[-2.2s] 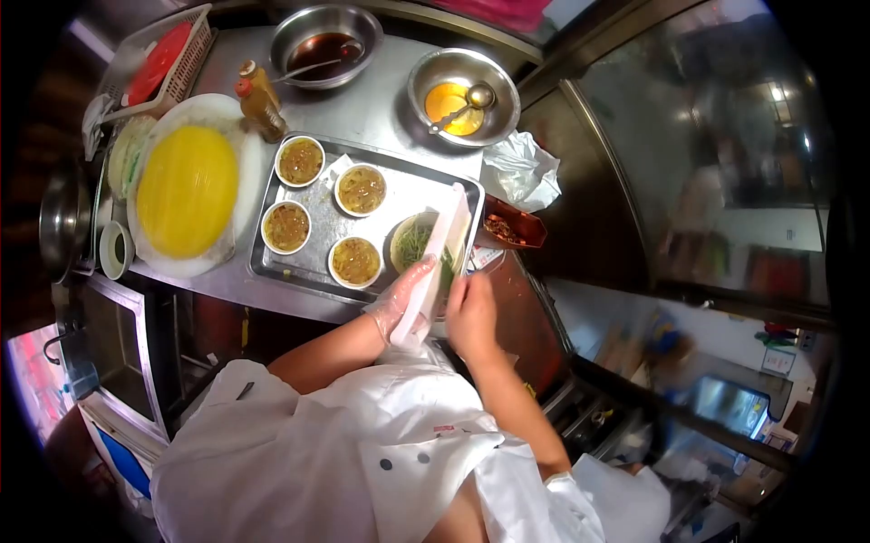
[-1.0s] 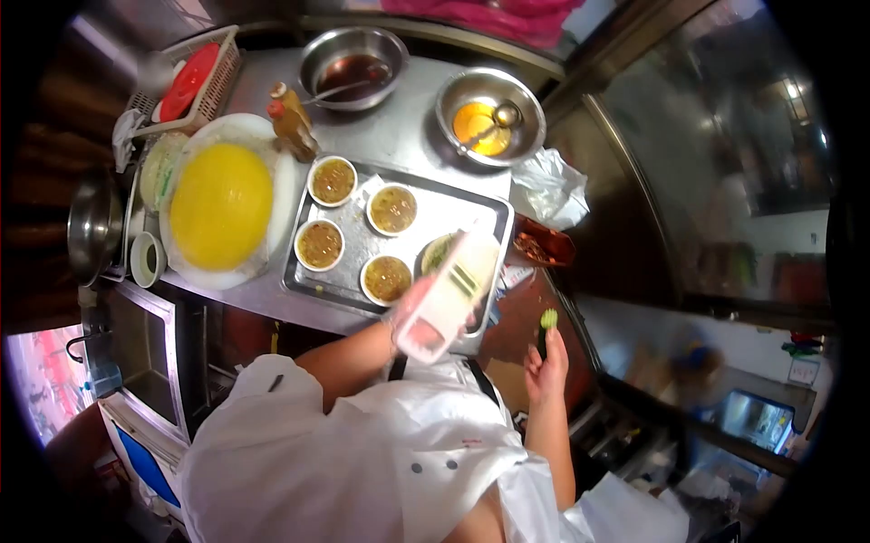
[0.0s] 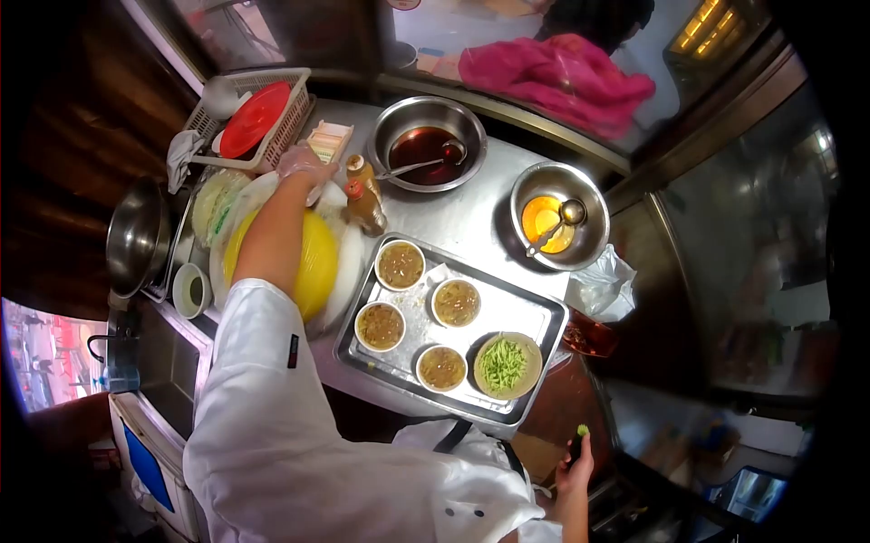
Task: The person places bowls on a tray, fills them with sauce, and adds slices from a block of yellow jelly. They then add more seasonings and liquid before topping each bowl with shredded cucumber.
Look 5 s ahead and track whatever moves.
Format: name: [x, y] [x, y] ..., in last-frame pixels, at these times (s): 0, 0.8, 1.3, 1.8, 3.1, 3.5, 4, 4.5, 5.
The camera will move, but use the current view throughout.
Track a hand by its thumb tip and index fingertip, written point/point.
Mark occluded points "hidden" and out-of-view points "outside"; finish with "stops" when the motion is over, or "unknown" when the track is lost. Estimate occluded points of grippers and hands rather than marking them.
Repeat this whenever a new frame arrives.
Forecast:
white plastic vegetable grater: [322, 149] [340, 158] stops
green cucumber piece: [578, 443] [576, 440] [556, 413] [468, 243] [433, 221] stops
tan bowl of shredded cucumber: [507, 365] [507, 365] [507, 365] [507, 365] [496, 396] [490, 393] [490, 396] [480, 392] [480, 390]
left hand: [337, 166]/[301, 149] [466, 330]/[482, 314] [518, 402]/[518, 383] [476, 257]/[460, 239] [493, 408]/[501, 399] [457, 337]/[451, 322] [453, 334]/[453, 327] [478, 402]/[489, 392] [478, 379]/[485, 368]
right hand: [589, 436]/[577, 437] [589, 435]/[578, 435] [558, 426]/[553, 413] [526, 405]/[517, 407] [503, 421]/[499, 405] [502, 420]/[498, 406] [499, 423]/[496, 411] [489, 417]/[485, 403] [493, 417]/[486, 404]

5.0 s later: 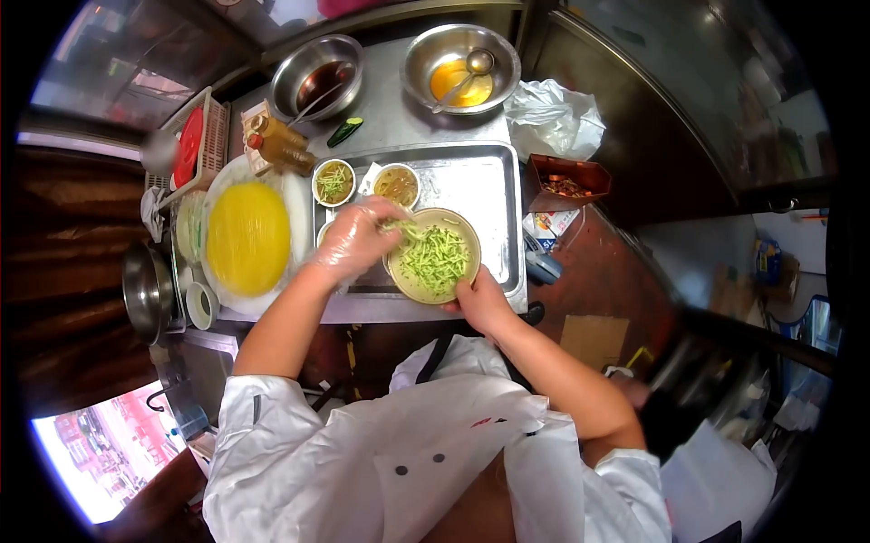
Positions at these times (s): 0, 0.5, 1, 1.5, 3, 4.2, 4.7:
tan bowl of shredded cucumber: [434, 255] [466, 270] [467, 276] [423, 283] [472, 287] [475, 279] [413, 219]
left hand: [399, 235]/[405, 221] [372, 192]/[371, 186] [330, 238]/[329, 233] [418, 292]/[422, 282] [389, 262]/[390, 256] [433, 278]/[437, 262] [383, 231]/[392, 241]
right hand: [460, 280]/[451, 269] [485, 297]/[479, 283] [488, 302]/[482, 289] [451, 301]/[441, 294] [495, 310]/[489, 298] [499, 300]/[493, 290] [449, 245]/[444, 241]

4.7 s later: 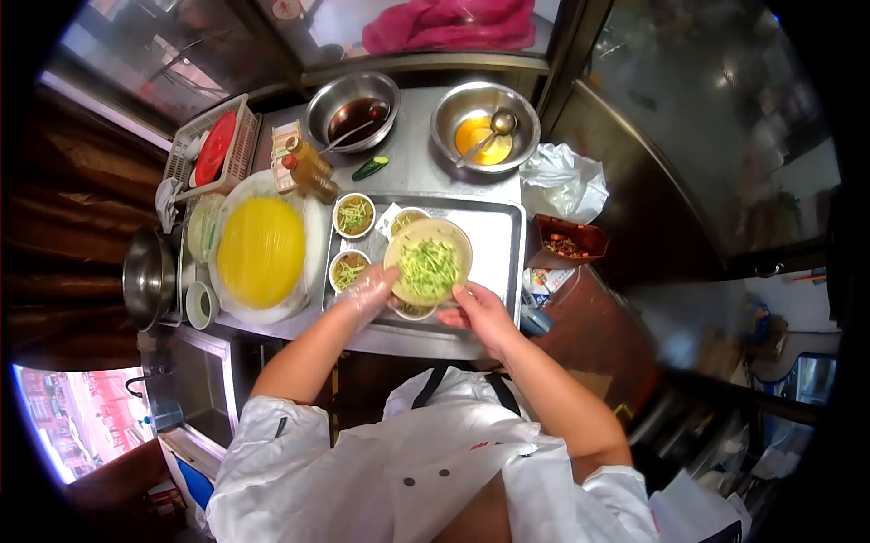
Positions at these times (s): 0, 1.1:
tan bowl of shredded cucumber: [428, 262] [397, 156]
left hand: [399, 268]/[405, 279] [369, 178]/[367, 167]
right hand: [459, 290]/[453, 285] [530, 298]/[524, 297]

